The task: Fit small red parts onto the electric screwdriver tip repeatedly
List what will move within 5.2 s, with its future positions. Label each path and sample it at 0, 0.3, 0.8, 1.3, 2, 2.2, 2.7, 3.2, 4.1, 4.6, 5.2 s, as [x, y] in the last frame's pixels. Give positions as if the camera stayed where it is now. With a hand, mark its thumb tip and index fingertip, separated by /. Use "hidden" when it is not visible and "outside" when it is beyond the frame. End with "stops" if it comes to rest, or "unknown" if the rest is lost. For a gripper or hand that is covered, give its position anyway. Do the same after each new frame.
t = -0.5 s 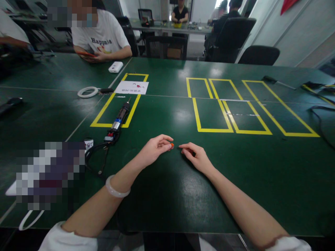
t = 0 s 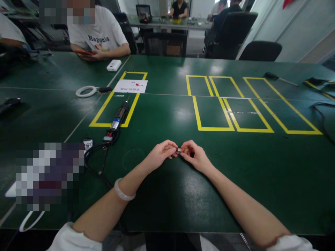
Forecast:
black electric screwdriver: [117, 121] [117, 121] [117, 121] [118, 121] [143, 122] [162, 127] [175, 132] [175, 132] [175, 132] [170, 129] [123, 117]
small red switch part: [178, 150] [178, 150] [179, 152] [178, 151] [180, 149] [181, 148] [181, 149] [178, 148] [177, 149] [168, 148] [145, 141]
left hand: [178, 149]/[178, 149] [178, 153]/[179, 150] [178, 153]/[178, 149] [120, 139]/[112, 126] [148, 143]/[141, 129] [167, 150]/[161, 133] [179, 158]/[174, 136] [179, 157]/[173, 136] [180, 154]/[173, 135] [171, 148]/[167, 132] [125, 132]/[118, 121]
right hand: [180, 154]/[181, 150] [180, 154]/[181, 148] [179, 155]/[180, 151] [180, 154]/[180, 151] [180, 152]/[181, 149] [182, 151]/[183, 146] [182, 151]/[184, 149] [183, 151]/[178, 149] [184, 153]/[178, 150] [187, 149]/[183, 147] [187, 147]/[183, 147]

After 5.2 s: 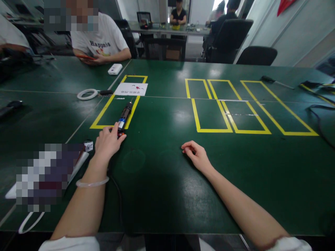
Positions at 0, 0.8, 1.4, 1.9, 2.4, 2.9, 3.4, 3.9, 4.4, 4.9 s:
black electric screwdriver: [124, 119] [119, 119] [119, 121] [119, 121] [119, 121] [120, 119] [127, 122] [166, 130] [173, 134] [173, 133]
small red switch part: [145, 142] [116, 134] [163, 144] [176, 154] [175, 154] [178, 152] [177, 151] stops
left hand: [125, 134]/[118, 123] [119, 134]/[117, 133] [163, 147]/[165, 143] [175, 157]/[175, 154] [174, 157]/[174, 154] [125, 134]/[115, 124] [134, 138]/[125, 130] [172, 155]/[166, 136] [176, 160]/[173, 140] [177, 158]/[172, 139]
right hand: [186, 149]/[182, 148] [185, 149]/[182, 149] [184, 149]/[181, 149] [177, 154]/[177, 153] [178, 157]/[176, 153] [179, 156]/[178, 151] [179, 154]/[178, 151] [181, 151]/[180, 148] [180, 153]/[178, 151] [182, 153]/[178, 151]

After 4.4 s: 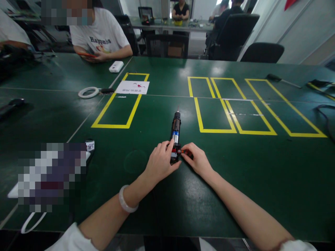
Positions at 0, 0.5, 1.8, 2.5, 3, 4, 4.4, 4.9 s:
black electric screwdriver: [176, 135] [176, 134] [114, 118] stops
small red switch part: [180, 151] [179, 151] hidden [112, 133] [112, 129] [177, 155] [178, 155] [180, 154]
left hand: [179, 161]/[176, 141] [179, 159]/[175, 139] [118, 129]/[108, 122] [119, 132]/[110, 130] [116, 130]/[110, 128] [177, 157]/[177, 154] [178, 159]/[176, 154] [173, 153]/[172, 150]

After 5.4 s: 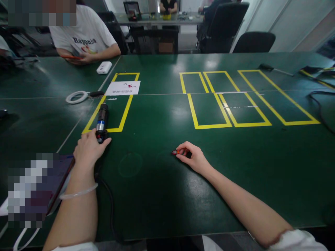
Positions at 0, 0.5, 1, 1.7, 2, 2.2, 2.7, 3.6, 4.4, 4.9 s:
black electric screwdriver: [102, 122] [113, 124] [163, 130] [171, 134] [172, 132] [173, 132] [149, 127] [109, 121] stops
small red switch part: [176, 152] [177, 151] [178, 148] [177, 150] [178, 150] [178, 150] [149, 143] [112, 135] [173, 151] [176, 153]
left hand: [110, 138]/[96, 130] [124, 139]/[114, 130] [169, 154]/[162, 137] [178, 160]/[171, 138] [179, 154]/[172, 135] [177, 153]/[172, 134] [151, 144]/[146, 129] [115, 137]/[109, 130] [173, 152]/[173, 148] [175, 155]/[174, 152]
right hand: [178, 156]/[178, 152] [179, 155]/[178, 151] [181, 151]/[180, 149] [181, 152]/[176, 150] [183, 152]/[176, 151] [184, 151]/[177, 150] [185, 150]/[178, 150] [184, 150]/[177, 151] [180, 152]/[175, 150] [177, 156]/[177, 154]

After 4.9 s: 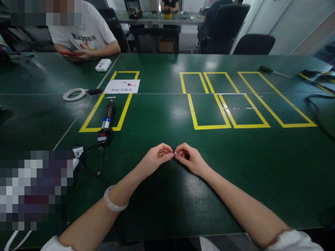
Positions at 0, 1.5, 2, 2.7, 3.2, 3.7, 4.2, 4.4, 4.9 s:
black electric screwdriver: [107, 122] [110, 122] [152, 128] [171, 134] [172, 132] [160, 129] [117, 121] [107, 120] [106, 120]
small red switch part: [174, 153] [176, 151] [176, 149] [176, 151] [176, 151] [160, 147] [119, 136] [107, 134] [108, 135]
left hand: [174, 156]/[173, 153] [119, 138]/[111, 130] [157, 150]/[150, 134] [176, 161]/[168, 140] [177, 153]/[170, 134] [161, 149]/[156, 132] [122, 136]/[113, 124] [111, 135]/[102, 125] [112, 136]/[105, 134]
right hand: [176, 157]/[175, 155] [177, 154]/[177, 150] [179, 153]/[178, 149] [180, 153]/[176, 151] [185, 151]/[178, 153] [190, 146]/[184, 147] stops

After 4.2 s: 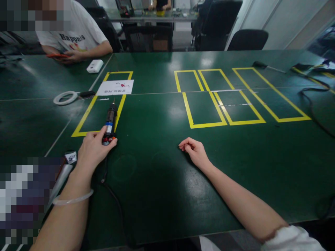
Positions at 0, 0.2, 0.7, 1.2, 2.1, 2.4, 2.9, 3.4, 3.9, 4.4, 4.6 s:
black electric screwdriver: [110, 124] [99, 124] [98, 123] [98, 124] [98, 124] [98, 124] [98, 124] [98, 124] [102, 123] [139, 127] [160, 131]
small red switch part: [113, 139] [100, 138] [102, 138] [138, 134] [174, 153] [174, 154] [174, 154] [176, 153] [175, 153] stops
left hand: [116, 139]/[107, 127] [105, 138]/[95, 129] [106, 139]/[98, 137] [139, 138]/[139, 135] [172, 153]/[172, 153] [172, 157]/[173, 157] [172, 158]/[172, 157] [126, 133]/[115, 121] [114, 139]/[104, 133] [146, 147]/[137, 130] [165, 155]/[159, 135]
right hand: [185, 145]/[180, 147] [185, 146]/[180, 147] [184, 146]/[179, 148] [182, 147]/[178, 148] [174, 156]/[176, 152] [175, 155]/[175, 153] [175, 159]/[175, 153] [176, 157]/[176, 152] stops

